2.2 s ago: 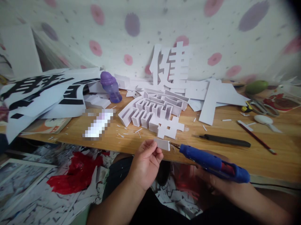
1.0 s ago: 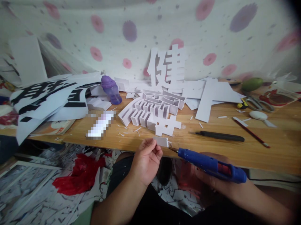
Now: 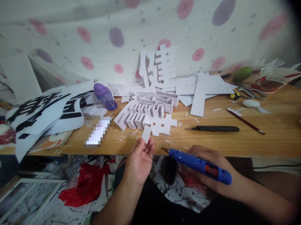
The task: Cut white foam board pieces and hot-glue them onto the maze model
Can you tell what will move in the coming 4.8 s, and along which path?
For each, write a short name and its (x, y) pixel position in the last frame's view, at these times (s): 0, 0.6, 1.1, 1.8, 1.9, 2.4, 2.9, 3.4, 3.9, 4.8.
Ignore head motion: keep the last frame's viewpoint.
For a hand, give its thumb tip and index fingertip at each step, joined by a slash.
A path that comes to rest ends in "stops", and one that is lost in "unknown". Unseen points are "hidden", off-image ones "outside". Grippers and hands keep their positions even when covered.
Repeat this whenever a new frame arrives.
blue hot glue gun: (198, 165) (193, 168) (196, 166) (199, 164) (200, 162) (205, 158) (212, 153) (298, 122) (288, 132) (257, 127)
small white foam board piece: (147, 133) (154, 137) (156, 138) (157, 141) (158, 141) (160, 143) (162, 144) (161, 144) (169, 147) (160, 128)
left hand: (145, 142)/(144, 139) (151, 143)/(151, 146) (154, 145)/(152, 149) (155, 146)/(153, 150) (156, 146)/(154, 151) (158, 148)/(156, 153) (160, 149)/(158, 155) (158, 147)/(153, 143) (159, 141)/(157, 139) (143, 134)/(146, 133)

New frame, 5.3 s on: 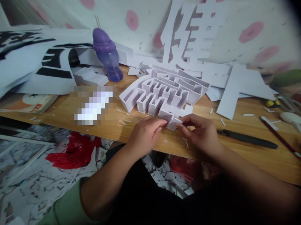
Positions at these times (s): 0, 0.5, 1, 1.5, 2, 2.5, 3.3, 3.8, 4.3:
left hand: (159, 128)/(167, 124) (160, 128)/(172, 122) (160, 129)/(173, 121) (160, 128)/(171, 121) (161, 130)/(171, 119) (161, 129)/(172, 118) (157, 130)/(173, 119) (156, 131)/(170, 119) (157, 133)/(171, 121)
right hand: (178, 125)/(179, 126) (177, 125)/(179, 126) (178, 125)/(178, 127) (177, 125)/(178, 127) (177, 125)/(177, 127) (177, 125)/(179, 128) (176, 124)/(177, 127) (175, 124)/(183, 131) (174, 125)/(182, 132)

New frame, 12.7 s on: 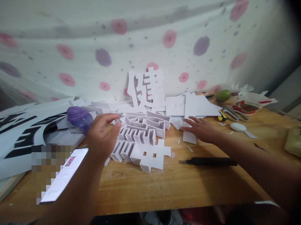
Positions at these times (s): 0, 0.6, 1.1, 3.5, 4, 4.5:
long white foam board strip: (190, 116) (173, 115) (199, 136) (178, 140) (183, 141) (183, 149)
right hand: (198, 129)/(182, 128) (183, 117)/(176, 103) (173, 129)/(155, 118) unknown

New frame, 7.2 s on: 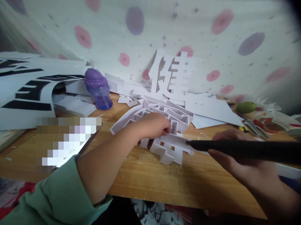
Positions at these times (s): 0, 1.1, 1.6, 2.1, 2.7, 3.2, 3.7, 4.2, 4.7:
long white foam board strip: (230, 156) (227, 156) (230, 156) (221, 143) (226, 150) (231, 154) (230, 145) (231, 142) (233, 144)
black utility knife: (249, 149) (195, 151) (201, 159) (225, 156) (283, 148) (236, 160) (213, 165) (200, 169) (200, 169)
left hand: (163, 133)/(167, 137) (162, 133)/(163, 137) (168, 134)/(168, 138) (187, 125)/(179, 131) (193, 133)/(182, 138) (193, 137)/(184, 143) (184, 119)/(177, 127) (175, 111)/(171, 120) (177, 106)/(168, 119)
right hand: (206, 147)/(212, 146) (170, 147)/(176, 144) (173, 148)/(179, 147) unknown

